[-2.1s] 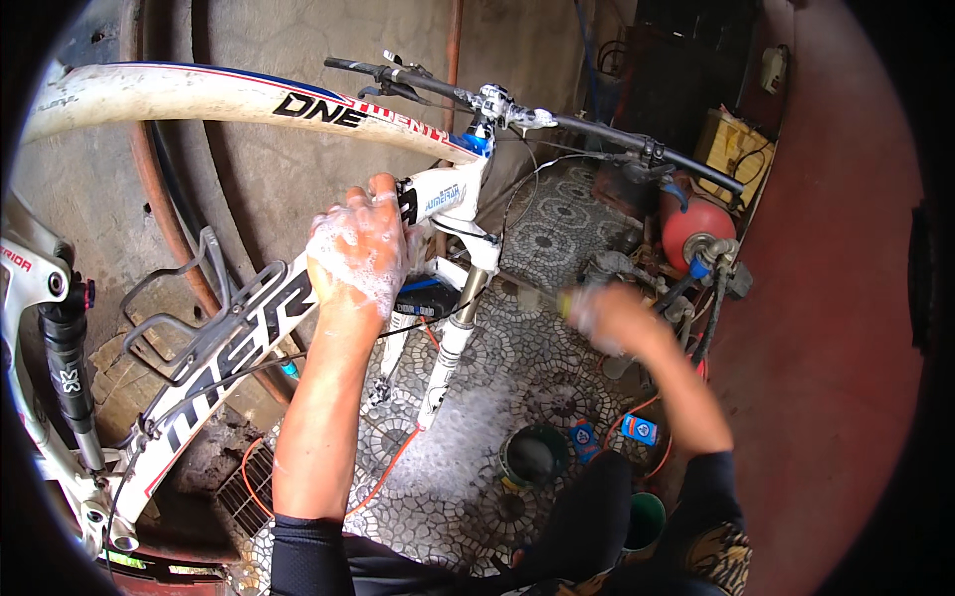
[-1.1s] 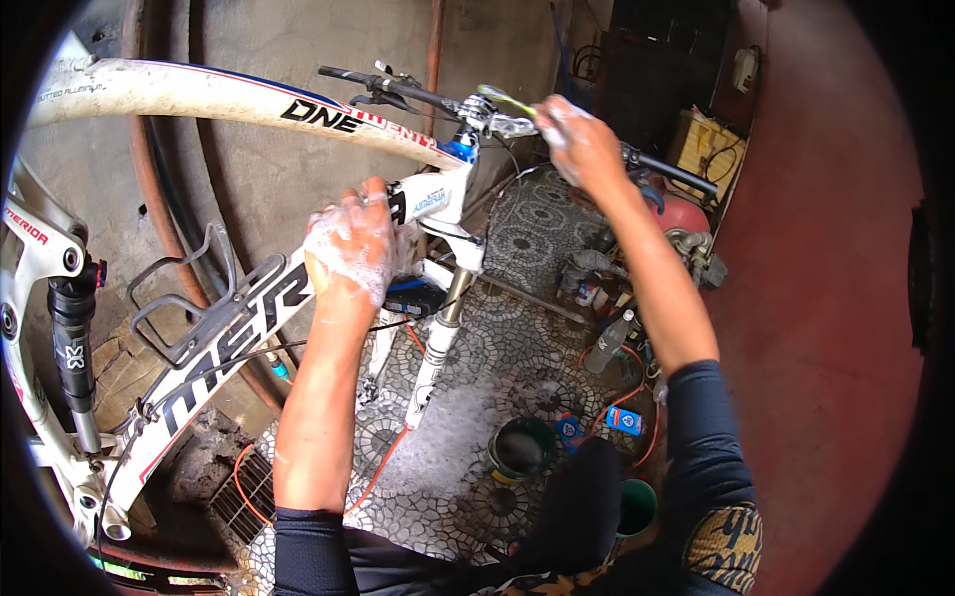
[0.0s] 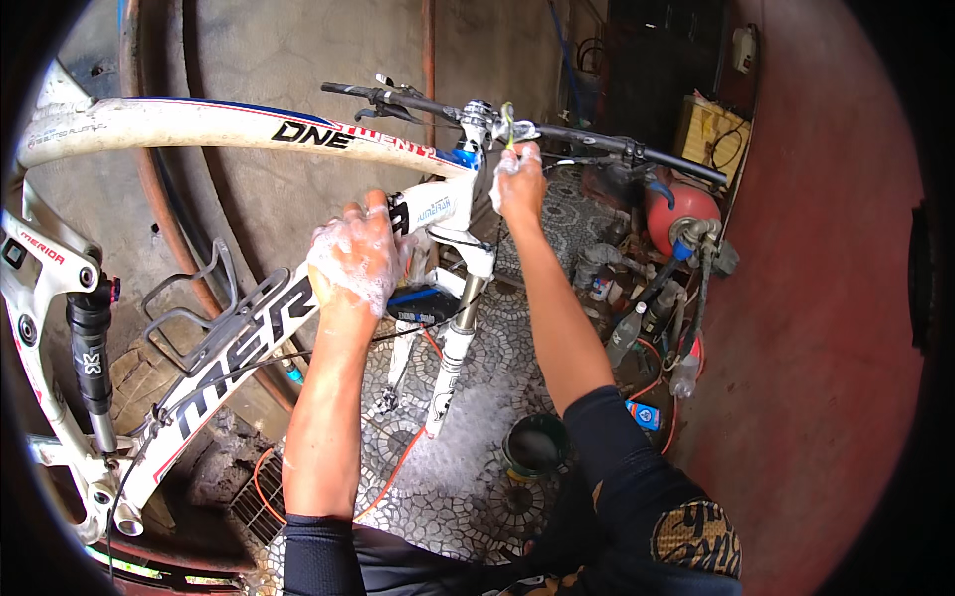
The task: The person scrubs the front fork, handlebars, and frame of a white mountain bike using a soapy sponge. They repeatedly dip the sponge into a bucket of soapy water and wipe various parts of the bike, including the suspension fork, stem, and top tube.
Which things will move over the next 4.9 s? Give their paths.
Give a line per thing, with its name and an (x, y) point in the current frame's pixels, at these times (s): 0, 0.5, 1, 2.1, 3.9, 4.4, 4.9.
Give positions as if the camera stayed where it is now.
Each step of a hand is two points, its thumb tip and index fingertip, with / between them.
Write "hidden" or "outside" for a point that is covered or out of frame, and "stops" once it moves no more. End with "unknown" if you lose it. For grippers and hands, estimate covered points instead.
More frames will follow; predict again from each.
white Merida mountain bike frame with fork and handlebars: (298, 291) (301, 291) (302, 294) (328, 318) (353, 232) (348, 243) (341, 259)
green and white toothbrush: (510, 134) (502, 168) (513, 155) hidden (627, 265) (643, 166) (608, 174)
left hand: (403, 241)/(372, 208) (405, 242)/(372, 210) (406, 243)/(372, 212) (402, 234)/(389, 216) (532, 247)/(505, 214) (503, 238)/(497, 244) (503, 254)/(498, 258)
right hand: (505, 164)/(511, 161) (509, 177)/(515, 175) (517, 187)/(524, 183) (483, 78)/(487, 72) (667, 298)/(660, 289) (668, 177)/(663, 169) (639, 202)/(626, 181)

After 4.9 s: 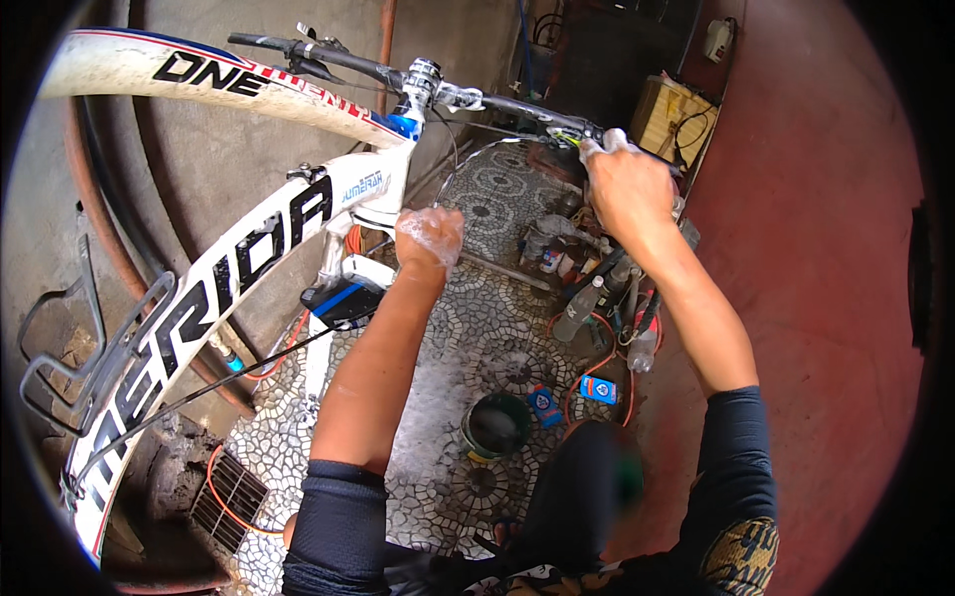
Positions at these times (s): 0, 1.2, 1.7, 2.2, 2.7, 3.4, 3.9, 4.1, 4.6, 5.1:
white Merida mountain bike frame with fork and handlebars: (269, 241) (249, 204) (285, 203) (279, 228) (299, 248) (306, 245) (278, 246) (276, 252) (296, 246) (297, 248)
soapy yellow sponge: hidden hidden hidden hidden (510, 263) (402, 248) (432, 273) (410, 244) (340, 264) (387, 224)
left hand: (448, 227)/(443, 231) (440, 331)/(417, 319) (466, 316)/(449, 318) (468, 340)/(463, 343) (443, 333)/(432, 334) (434, 339)/(422, 339) (429, 337)/(417, 337) (428, 339)/(418, 338) (438, 335)/(426, 329) (436, 339)/(425, 340)
right hand: (607, 173)/(592, 148) (471, 441)/(474, 441) (486, 446)/(487, 443) (488, 445)/(490, 441) (522, 276)/(511, 243) (411, 258)/(403, 254) (439, 283)/(427, 262) (413, 271)/(406, 250) (342, 275)/(347, 274) (377, 249)/(362, 233)

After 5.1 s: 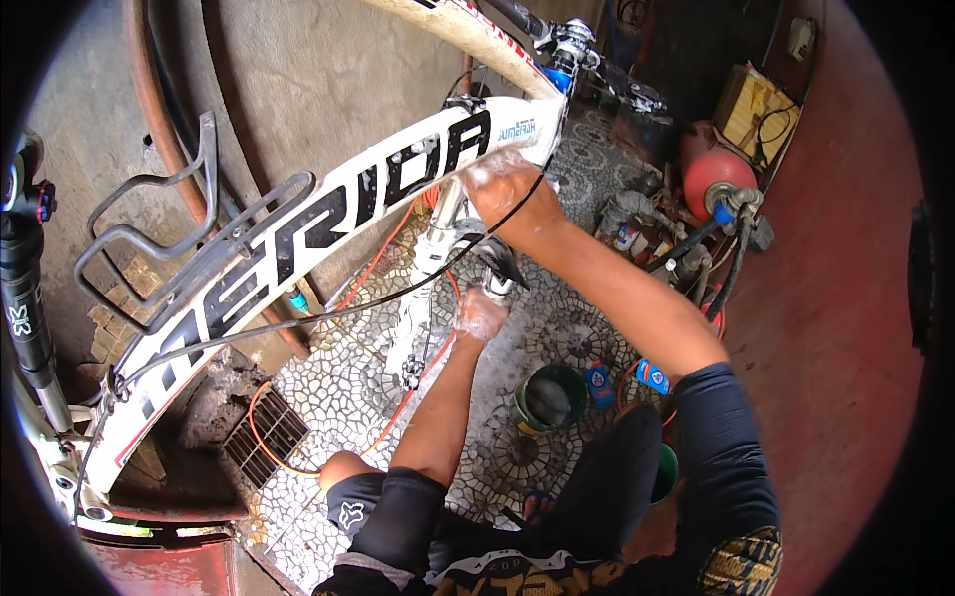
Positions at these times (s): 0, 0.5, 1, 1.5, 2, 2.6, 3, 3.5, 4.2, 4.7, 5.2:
white Merida mountain bike frame with fork and handlebars: (373, 191) (375, 192) (330, 185) (322, 189) (347, 195) (319, 200) (322, 198) (320, 196) (309, 196) (305, 198) (315, 206)
soapy yellow sponge: (480, 176) (529, 222) (523, 231) (659, 250) (672, 123) (647, 149) (648, 146) (654, 135) (685, 144) (690, 151) (601, 170)
left hand: (507, 300)/(496, 299) (508, 306)/(493, 301) (503, 305)/(492, 291) (506, 299)/(483, 270) (516, 301)/(494, 272) (505, 307)/(487, 282) (500, 309)/(480, 283) (503, 314)/(481, 290) (497, 316)/(479, 296) (503, 324)/(484, 300) (512, 323)/(499, 319)
right hand: (467, 200)/(452, 181) (532, 239)/(512, 218) (533, 283)/(526, 257) (665, 256)/(664, 240) (678, 136)/(670, 124) (655, 160)/(649, 141) (647, 162)/(646, 156) (658, 157)/(653, 141) (697, 164)/(696, 149) (691, 161)/(695, 158) (617, 181)/(611, 171)

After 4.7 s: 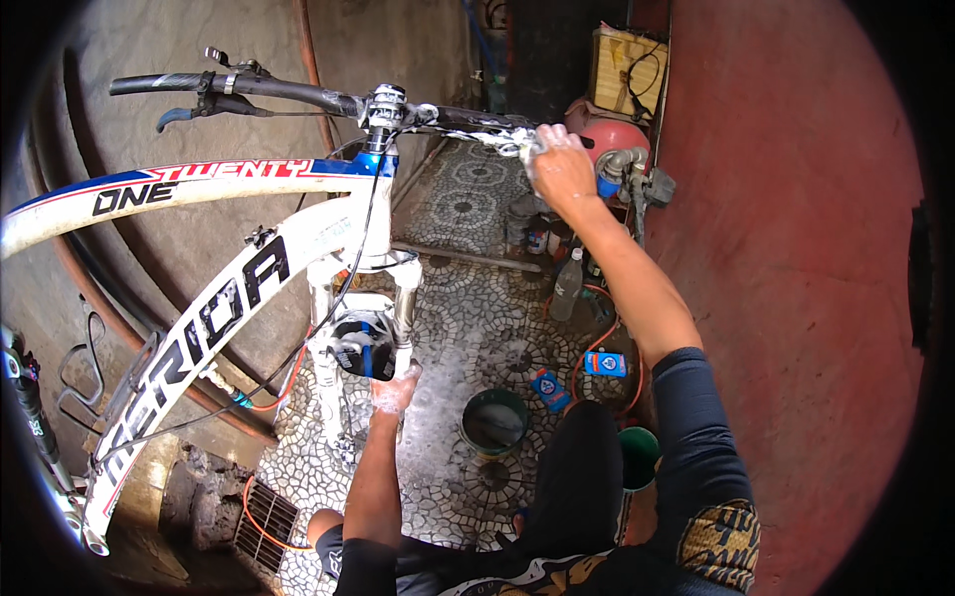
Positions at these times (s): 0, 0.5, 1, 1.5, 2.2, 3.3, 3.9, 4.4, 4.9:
white Merida mountain bike frame with fork and handlebars: (216, 310) (226, 314) (212, 314) (214, 311) (224, 309) (208, 297) (181, 460) hidden hidden
soapy yellow sponge: (534, 146) (446, 202) (596, 132) (460, 115) (446, 117) (632, 140) (553, 283) (501, 363) hidden
left hand: (418, 371)/(397, 353) (426, 368)/(415, 367) (415, 374)/(398, 372) (417, 378)/(409, 380) (418, 377)/(405, 377) (389, 362)/(380, 362) unknown
right hand: (537, 156)/(543, 150) (465, 207)/(456, 200) (599, 141)/(598, 120) (486, 141)/(455, 113) (464, 147)/(459, 117) (639, 145)/(642, 144) outside (496, 380)/(505, 373) (476, 437)/(477, 430)

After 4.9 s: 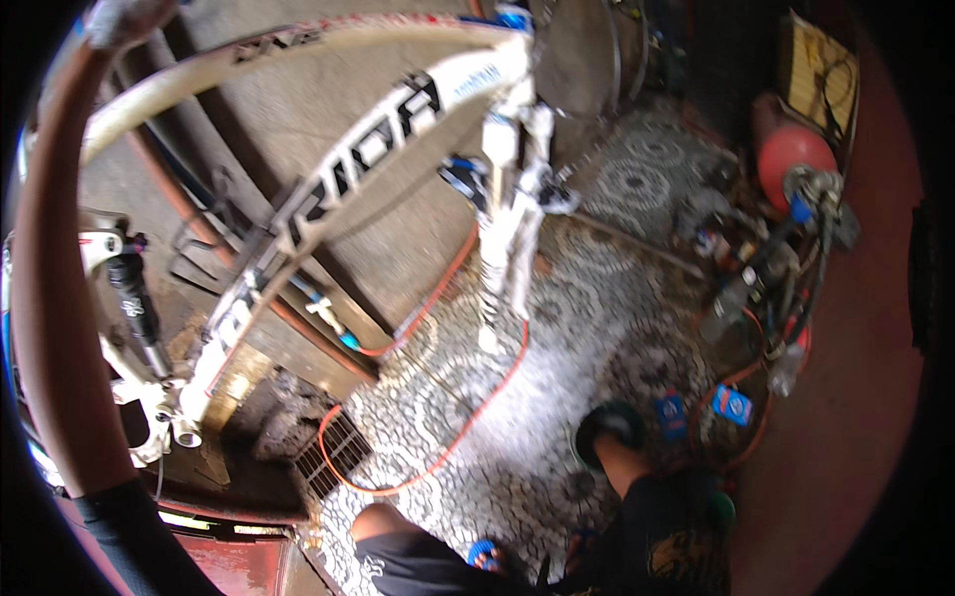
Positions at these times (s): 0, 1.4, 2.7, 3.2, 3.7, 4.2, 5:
white Merida mountain bike frame with fork and handlebars: hidden (206, 61) (201, 107) (213, 84) (241, 55) (249, 36) (263, 27)
soapy yellow sponge: hidden (382, 61) (474, 21) (361, 63) (484, 52) (452, 17) (509, 89)
right hand: (581, 436)/(584, 429) (374, 50)/(391, 55) (424, 61)/(449, 45) (379, 81)/(385, 35) (462, 42)/(482, 59) (421, 5)/(418, 29) (499, 56)/(489, 94)

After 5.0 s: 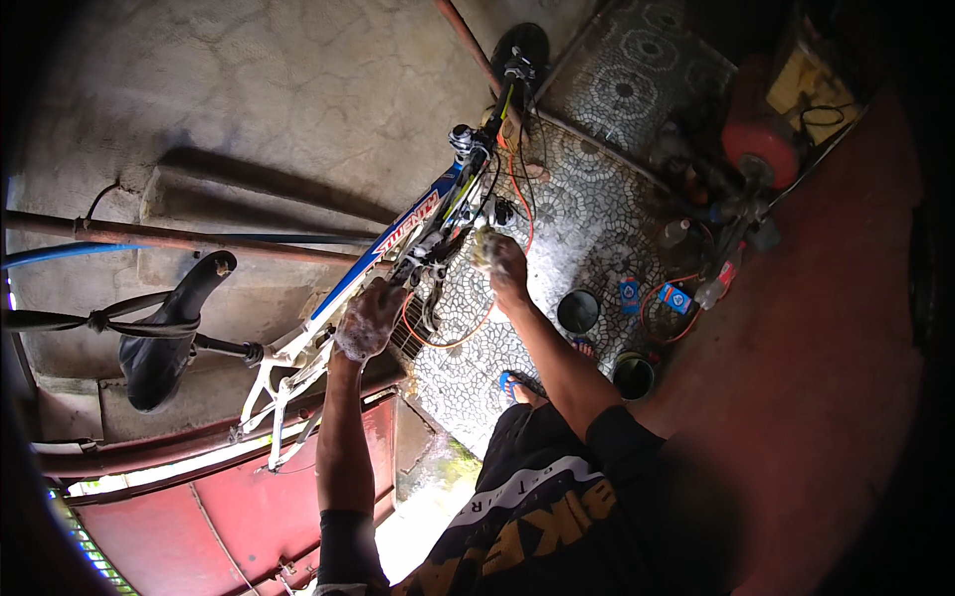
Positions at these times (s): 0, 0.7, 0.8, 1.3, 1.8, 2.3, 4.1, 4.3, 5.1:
white Merida mountain bike frame with fork and handlebars: (380, 271) (387, 280) (389, 279) (382, 279) (384, 282) (387, 261) (397, 260) (394, 258) (406, 261)
soapy yellow sponge: (486, 249) (519, 285) (517, 287) (519, 280) (576, 253) hidden (484, 152) (471, 150) (494, 121)
left hand: (392, 303)/(399, 289) (420, 312)/(425, 291) (427, 311)/(431, 291) (521, 299)/(513, 282) (536, 296)/(521, 289) (543, 270)/(541, 268) (471, 319)/(453, 314) (462, 318)/(445, 316) (493, 345)/(474, 340)
right hand: (480, 238)/(478, 234) (509, 286)/(504, 278) (520, 291)/(517, 278) (523, 272)/(530, 262) (578, 241)/(577, 243) (560, 247)/(570, 242) (491, 178)/(471, 159) (468, 154)/(464, 152) (493, 138)/(495, 127)

